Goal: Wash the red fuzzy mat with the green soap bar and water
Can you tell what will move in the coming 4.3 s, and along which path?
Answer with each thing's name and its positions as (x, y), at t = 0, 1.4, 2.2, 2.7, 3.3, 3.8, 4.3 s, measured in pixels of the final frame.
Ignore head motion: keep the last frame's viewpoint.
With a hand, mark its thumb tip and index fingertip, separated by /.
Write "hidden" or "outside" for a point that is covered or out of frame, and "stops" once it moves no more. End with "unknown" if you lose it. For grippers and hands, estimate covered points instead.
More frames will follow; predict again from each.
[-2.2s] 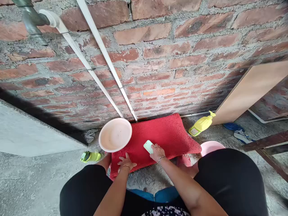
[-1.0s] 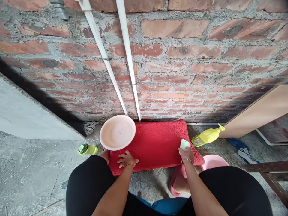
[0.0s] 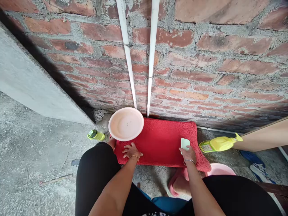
pale green soap bar: (185, 145) (153, 135) (152, 131) (152, 128) (176, 128) (160, 123) (191, 133)
right hand: (180, 147)/(186, 146) (152, 142)/(154, 136) unknown

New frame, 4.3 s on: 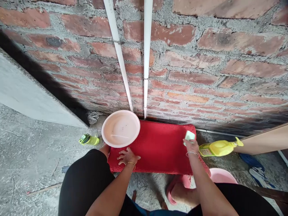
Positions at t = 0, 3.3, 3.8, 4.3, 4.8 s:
pale green soap bar: (189, 137) (188, 161) (172, 157) (167, 153) (136, 151)
left hand: (138, 156)/(128, 151) (153, 167)/(155, 163) (151, 165)/(152, 161) (124, 149)/(126, 142) (119, 149)/(122, 142)
right hand: (184, 139)/(188, 140) (181, 164)/(184, 165) (171, 166)/(173, 160) (163, 157)/(166, 156) (136, 158)/(137, 152)

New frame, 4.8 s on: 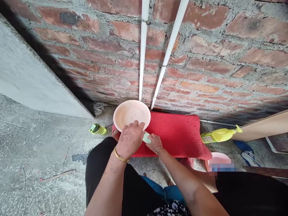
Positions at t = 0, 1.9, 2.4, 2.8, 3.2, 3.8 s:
pale green soap bar: (147, 138) (165, 124) (154, 120) (193, 128) (153, 114) (193, 123)
left hand: (143, 132)/(143, 127) (145, 135)/(145, 131) (149, 135)/(149, 132) (148, 137)/(150, 132) (147, 137)/(149, 131) (151, 138)/(154, 132)
right hand: (147, 144)/(148, 139) (161, 128)/(164, 126) (154, 127)/(156, 122) (187, 129)/(191, 130) (152, 119)/(154, 116) (190, 126)/(194, 125)

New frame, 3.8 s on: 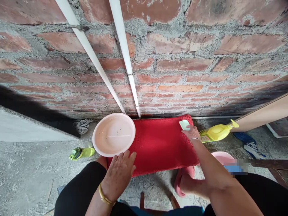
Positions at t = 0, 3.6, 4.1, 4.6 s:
pale green soap bar: (185, 125) (162, 146) (146, 140) (168, 141)
left hand: (131, 164)/(135, 154) (103, 150)/(95, 154) (111, 143)/(113, 138) (125, 149)/(126, 142)
right hand: (182, 131)/(186, 127) (156, 149)/(160, 146) (146, 147)/(148, 142) (166, 148)/(169, 144)

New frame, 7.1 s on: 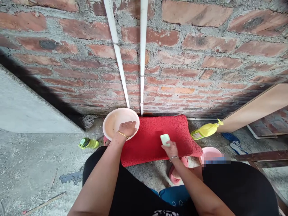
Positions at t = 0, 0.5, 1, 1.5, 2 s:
pale green soap bar: (166, 140) (161, 139) (177, 139) (151, 137) hidden
right hand: (163, 147)/(165, 144) (161, 145)/(162, 141) (172, 142)/(176, 142) (152, 144)/(153, 139) unknown

